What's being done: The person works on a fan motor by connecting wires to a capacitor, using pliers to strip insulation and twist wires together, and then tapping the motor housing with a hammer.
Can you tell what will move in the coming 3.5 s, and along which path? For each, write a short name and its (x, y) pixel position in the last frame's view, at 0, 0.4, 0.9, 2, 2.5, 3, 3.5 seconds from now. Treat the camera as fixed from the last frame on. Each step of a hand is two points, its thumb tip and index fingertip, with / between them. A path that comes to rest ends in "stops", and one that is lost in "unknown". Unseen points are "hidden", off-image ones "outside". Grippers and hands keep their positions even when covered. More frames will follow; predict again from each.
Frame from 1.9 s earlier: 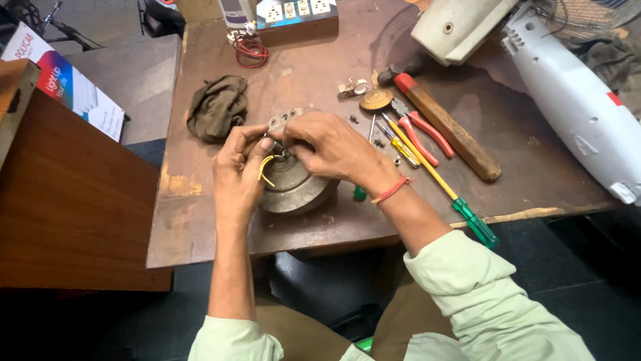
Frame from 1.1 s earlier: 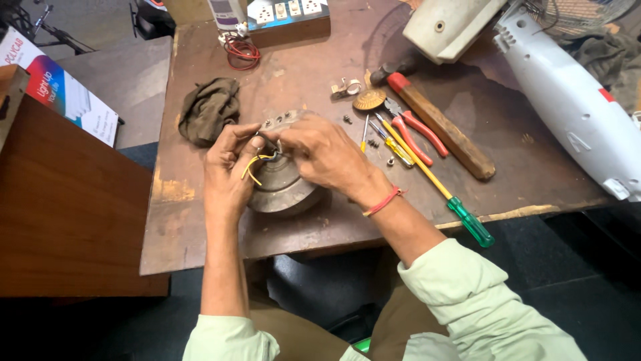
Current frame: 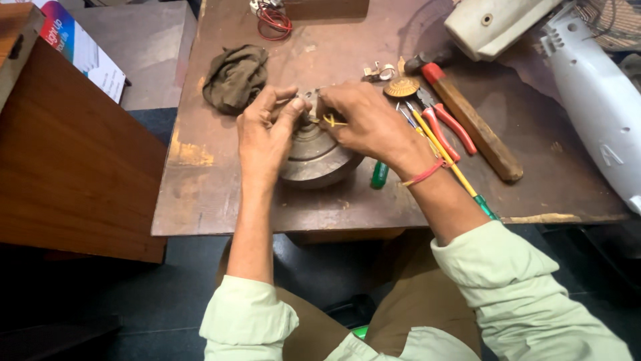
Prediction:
round grey metal fan motor with lead wires: (314, 150) (320, 150) (319, 148) (320, 142) (326, 117) (330, 126) (332, 117)
left hand: (298, 102)/(297, 92) (301, 99)/(298, 88) (303, 98)/(301, 84) (301, 95)/(296, 83) (308, 86)/(306, 80) (304, 91)/(299, 78) (312, 82)/(308, 68)
right hand: (322, 125)/(323, 110) (324, 113)/(322, 110) (331, 118)/(316, 109) (335, 111)/(318, 100) (310, 94)/(315, 82) (324, 94)/(323, 88) (310, 92)/(310, 90)

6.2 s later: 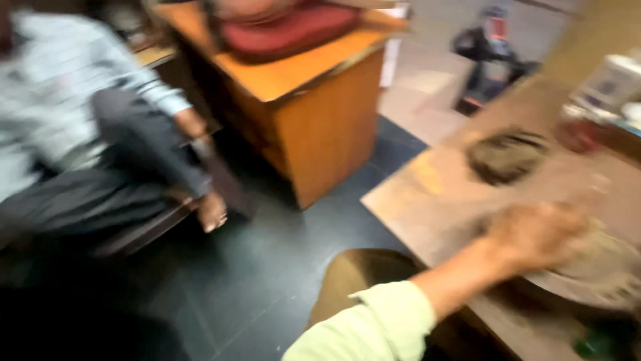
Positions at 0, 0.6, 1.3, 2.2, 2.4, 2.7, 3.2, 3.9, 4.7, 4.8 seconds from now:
round grey metal fan motor with lead wires: (591, 259) (588, 265) (581, 266) (578, 268) (576, 267) (574, 268) (573, 265) (577, 269) stops
left hand: (592, 248)/(598, 192) (590, 242)/(561, 228) (569, 241)/(553, 225) (569, 244)/(556, 230) (565, 236)/(593, 198) (565, 239)/(584, 214) (557, 237)/(565, 222) (565, 246)/(569, 227) (577, 248)/(578, 237) (575, 248)/(572, 240)
right hand: outside/(618, 246) outside outside outside/(633, 245) (638, 273)/(632, 244) outside/(632, 243) outside/(630, 239) outside/(626, 242) outside/(622, 247) outside/(622, 246)

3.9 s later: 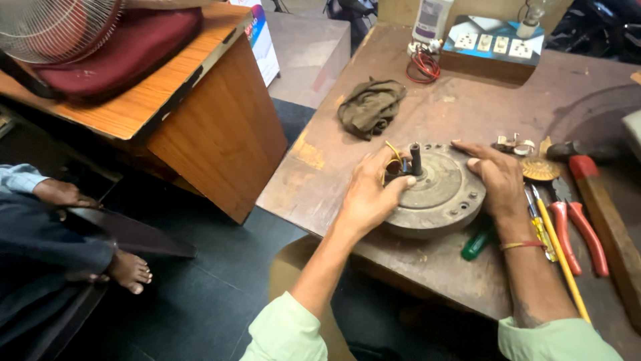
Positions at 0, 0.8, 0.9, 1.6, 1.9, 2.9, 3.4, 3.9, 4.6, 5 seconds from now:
left hand: (408, 176)/(404, 158) (415, 173)/(411, 165) (415, 174)/(409, 169) (410, 169)/(406, 160) (409, 170)/(405, 162) (404, 170)/(404, 161) (421, 162)/(413, 155) (415, 160)/(411, 154) (421, 176)/(421, 167) (415, 173)/(418, 166)
right hand: (475, 165)/(460, 145) (476, 169)/(458, 151) (477, 168)/(458, 150) (477, 169)/(459, 152) (476, 168)/(459, 152) (479, 168)/(461, 150) (441, 172)/(438, 158) (441, 168)/(442, 161) (443, 172)/(446, 168) (449, 169)/(443, 163)

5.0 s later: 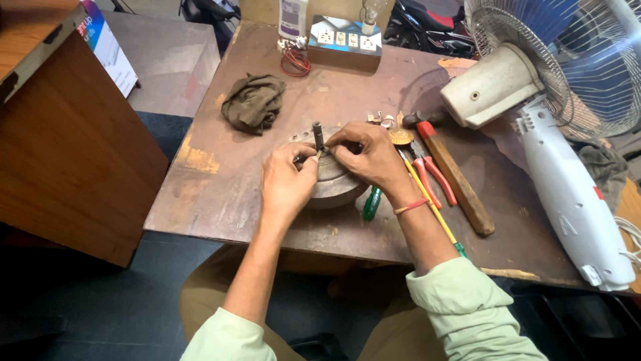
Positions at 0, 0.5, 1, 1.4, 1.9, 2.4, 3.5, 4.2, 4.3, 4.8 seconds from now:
right hand: (339, 149)/(333, 144) (336, 155)/(333, 151) (338, 150)/(331, 145) (333, 152)/(327, 146) (321, 157)/(326, 143) (323, 150)/(324, 138) (329, 149)/(327, 141) (325, 152)/(328, 144) (326, 152)/(329, 144) (331, 145)/(324, 134)

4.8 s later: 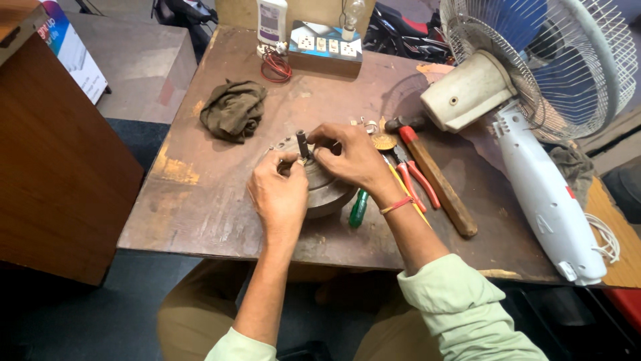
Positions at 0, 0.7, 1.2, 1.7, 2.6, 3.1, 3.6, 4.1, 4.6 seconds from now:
left hand: (297, 163)/(293, 155) (289, 158)/(283, 152) (325, 198)/(324, 185) (316, 200)/(318, 179) (307, 148)/(302, 140) (302, 140)/(300, 138) (306, 140)/(301, 135) stops
right hand: (319, 151)/(312, 140) (322, 152)/(311, 139) (322, 151)/(322, 140) (345, 183)/(326, 177) (349, 172)/(331, 160) (326, 167)/(330, 153) (326, 169)/(324, 158) (340, 127)/(341, 128) (329, 163)/(325, 152)

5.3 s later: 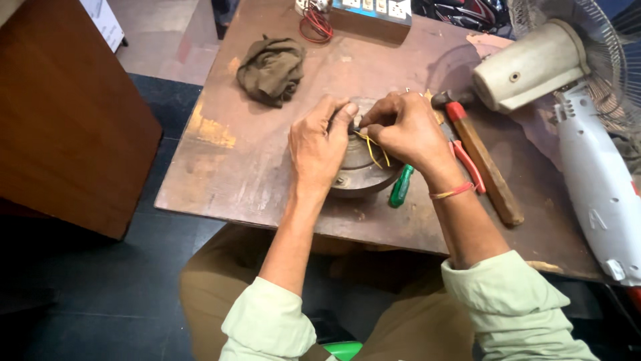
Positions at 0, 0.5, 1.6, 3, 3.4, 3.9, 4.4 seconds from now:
right hand: (368, 131)/(367, 121) (366, 137)/(363, 126) (370, 136)/(363, 130) (367, 118)/(372, 106) (382, 133)/(373, 123) (377, 131)/(373, 120) (377, 132)/(373, 128)

